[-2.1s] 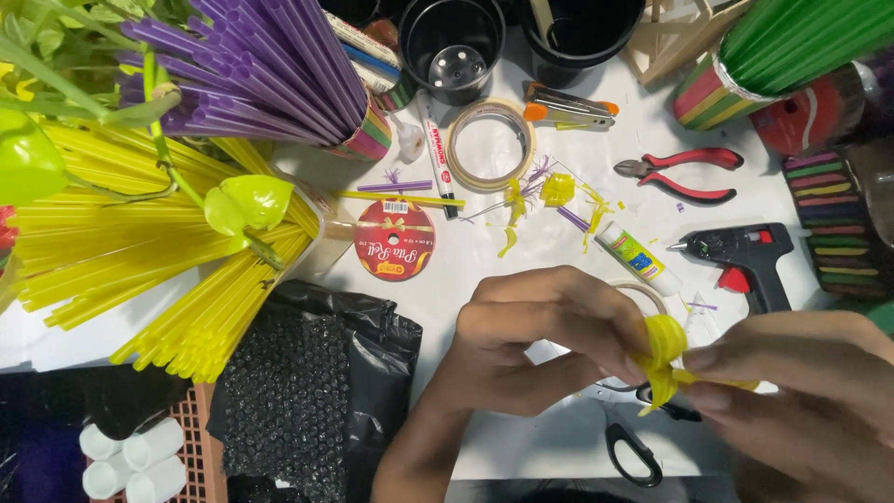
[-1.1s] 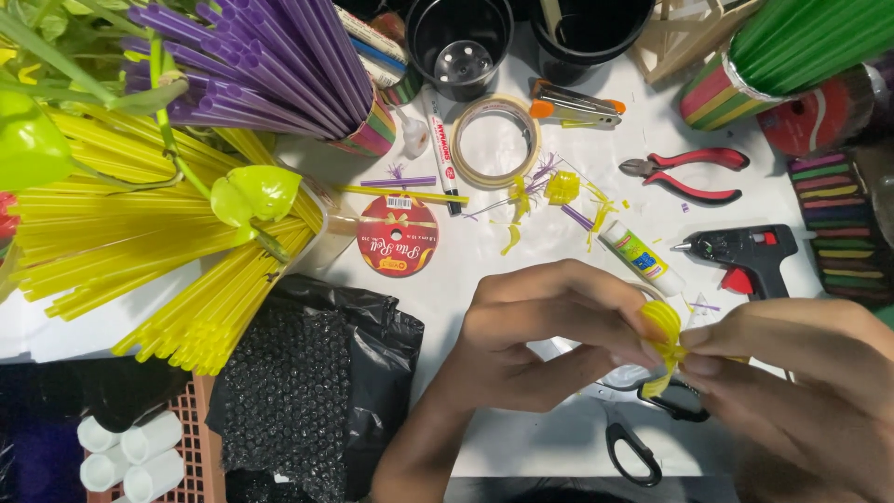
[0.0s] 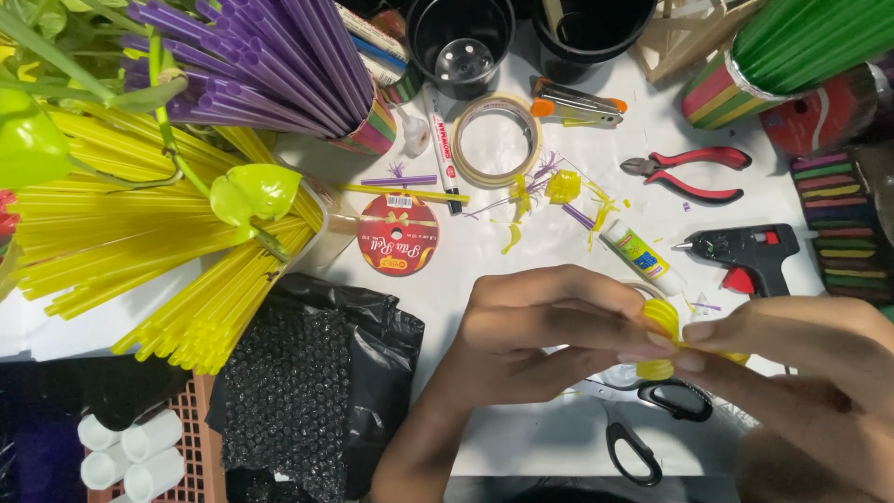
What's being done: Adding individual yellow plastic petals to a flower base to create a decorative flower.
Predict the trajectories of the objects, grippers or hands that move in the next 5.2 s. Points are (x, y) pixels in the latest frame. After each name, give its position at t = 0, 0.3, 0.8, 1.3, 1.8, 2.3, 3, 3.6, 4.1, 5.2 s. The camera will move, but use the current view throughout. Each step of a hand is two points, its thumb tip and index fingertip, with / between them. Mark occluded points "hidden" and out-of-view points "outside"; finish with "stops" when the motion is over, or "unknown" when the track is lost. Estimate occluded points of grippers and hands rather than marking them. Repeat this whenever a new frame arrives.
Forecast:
yellow plastic flower base with petals: (658, 340) (666, 347) (670, 350) (679, 325) (679, 339) (674, 359) (668, 363) (663, 361) (672, 371) (668, 370)
single yellow plastic petal: (724, 358) (699, 368) (703, 364) (703, 356) (702, 371) (726, 366) hidden hidden hidden (693, 403)
left hand: (626, 342)/(651, 335) (633, 349)/(658, 348) (641, 358)/(662, 361) (640, 335)/(689, 356) (659, 362)/(672, 367) (637, 370)/(661, 365) (625, 387)/(653, 351) (612, 419)/(671, 377) (611, 390)/(642, 364) (619, 380)/(653, 369)
right hand: (693, 386)/(684, 332) (705, 396)/(694, 344) (722, 429)/(704, 345) (728, 398)/(697, 328) (695, 404)/(712, 362) (717, 405)/(712, 386) (708, 436)/(671, 367) (721, 406)/(664, 366) (731, 430)/(669, 364) (729, 440)/(675, 363)

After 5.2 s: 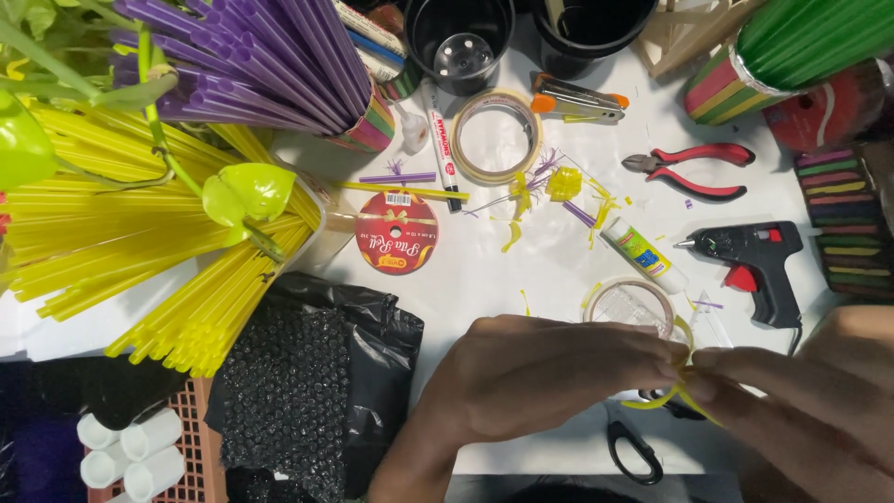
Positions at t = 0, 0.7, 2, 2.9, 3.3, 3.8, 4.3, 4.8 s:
yellow plastic flower base with petals: (673, 374) (661, 382) (685, 380) (691, 379) (692, 380) (685, 382) stops
single yellow plastic petal: (697, 405) (702, 403) (708, 401) (746, 400) (751, 400) (740, 402) (738, 407) (736, 408)
left hand: (623, 385)/(658, 373) (615, 379)/(659, 366) (653, 387)/(681, 370) (674, 365)/(686, 349) (665, 378)/(677, 348) (676, 388)/(678, 354) (673, 378)/(676, 351) (668, 383)/(671, 357)
right hand: (733, 443)/(679, 365) (733, 486)/(684, 356) (722, 447)/(689, 365) (711, 374)/(724, 376) (750, 328)/(738, 395) (739, 375)/(711, 375) (761, 413)/(704, 354) (752, 390)/(710, 363)

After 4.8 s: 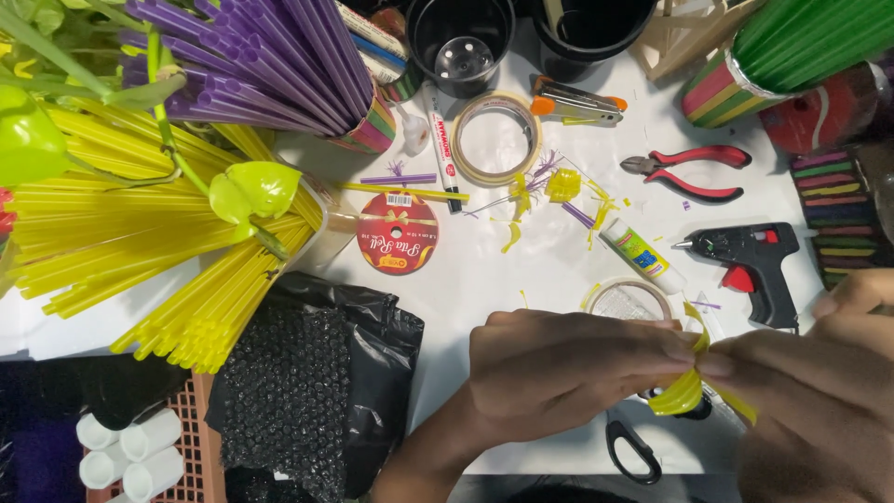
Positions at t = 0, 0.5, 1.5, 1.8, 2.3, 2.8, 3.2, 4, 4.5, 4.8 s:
yellow plastic flower base with petals: (684, 374) (689, 372) (671, 296) (676, 299) (682, 305) (693, 313) (695, 317) (695, 316) (678, 312) (679, 307)
single yellow plastic petal: (735, 402) (738, 398) (735, 307) (739, 310) (745, 319) (755, 330) (758, 334) (762, 329) (739, 325) (740, 324)
left hand: (668, 374)/(671, 348) (663, 371)/(674, 346) (651, 312)/(663, 280) (642, 308)/(667, 279) (655, 316)/(667, 284) (661, 327)/(669, 302) (668, 331)/(669, 308) (662, 325)/(680, 306) (665, 329)/(664, 296) (658, 324)/(661, 294)
right hand: (751, 384)/(709, 357) (746, 372)/(718, 356) (711, 304)/(713, 276) (710, 301)/(715, 280) (721, 307)/(718, 281) (726, 322)/(723, 296) (730, 330)/(728, 300) (729, 328)/(727, 297) (722, 322)/(720, 286) (719, 315)/(704, 283)

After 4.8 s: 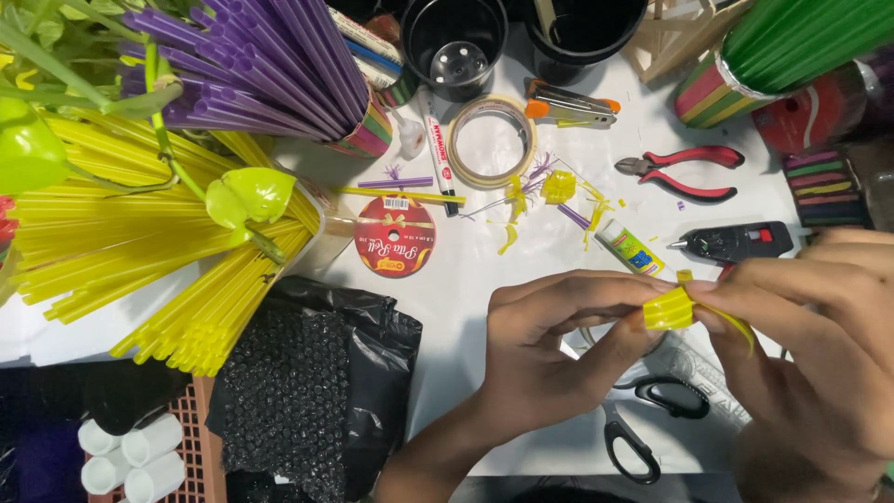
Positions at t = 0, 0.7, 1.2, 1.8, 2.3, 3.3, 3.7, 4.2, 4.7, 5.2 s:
yellow plastic flower base with petals: (669, 305) (671, 311) (669, 297) (661, 305) (665, 306) (661, 297) (571, 279) (671, 341) (678, 356) (675, 346)
single yellow plastic petal: (731, 321) (740, 325) (718, 317) (713, 321) (724, 318) (727, 309) (715, 293) (735, 350) (698, 373) (689, 362)
left hand: (649, 322)/(651, 292) (640, 312)/(660, 292) (658, 318)/(649, 300) (652, 322)/(646, 289) (644, 317)/(649, 294) (656, 315)/(649, 298) (549, 278)/(567, 277) (637, 342)/(644, 347) (630, 371)/(646, 363) (617, 366)/(649, 357)
right hand: (710, 312)/(695, 281) (714, 312)/(704, 290) (712, 292)/(693, 282) (729, 289)/(689, 284) (725, 297)/(689, 277) (706, 299)/(700, 271) (669, 285)/(692, 277) (707, 345)/(698, 321) (692, 396)/(707, 379) (697, 353)/(734, 389)

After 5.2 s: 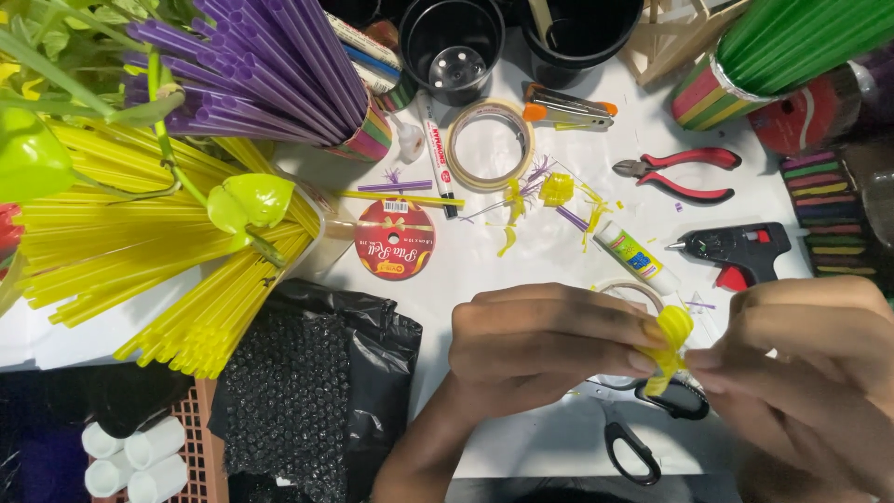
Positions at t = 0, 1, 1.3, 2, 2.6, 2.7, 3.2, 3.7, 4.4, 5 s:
yellow plastic flower base with petals: (668, 348) (665, 332) (662, 331) (581, 267) (577, 255) (582, 259) (622, 280) (625, 291) (674, 278) (686, 323)
single yellow plastic petal: (686, 363) (684, 342) (679, 342) (731, 294) (720, 296) (716, 293) (751, 308) (704, 316) (726, 375) (792, 426)
left hand: (611, 368)/(643, 359) (643, 372)/(660, 347) (647, 355)/(659, 346) (566, 264)/(569, 264) (557, 264)/(565, 256) (565, 266)/(570, 262) (602, 299)/(599, 296) (639, 326)/(601, 304) (651, 363)/(642, 288) (665, 387)/(654, 328)
right hand: (694, 355)/(730, 390) (698, 357)/(691, 329) (678, 358)/(680, 327) (779, 280)/(772, 246) (746, 324)/(736, 301) (739, 314)/(736, 294) (735, 335)/(753, 318) (684, 338)/(696, 323) (669, 376)/(683, 341) (718, 402)/(736, 382)

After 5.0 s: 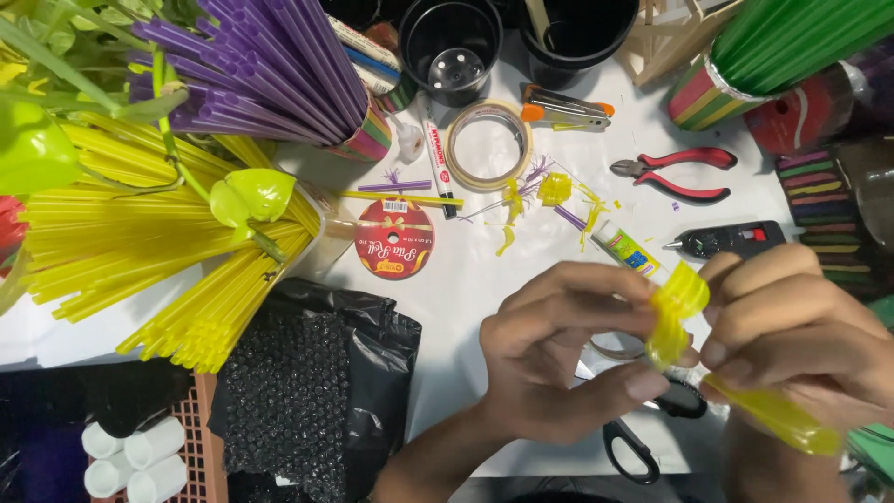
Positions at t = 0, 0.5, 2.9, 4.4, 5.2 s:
yellow plastic flower base with petals: (675, 314) (681, 383) (638, 381) (649, 339) (646, 337)
single yellow plastic petal: (779, 415) (781, 453) (728, 410) (680, 330) (675, 335)
left hand: (655, 378)/(645, 320) (625, 392)/(642, 386) (580, 392)/(607, 384) (627, 349)/(628, 352) (620, 350)/(629, 347)
right hand: (708, 393)/(726, 374) (701, 414)/(738, 397) (815, 416)/(763, 392) (708, 396)/(697, 349) (705, 380)/(694, 338)

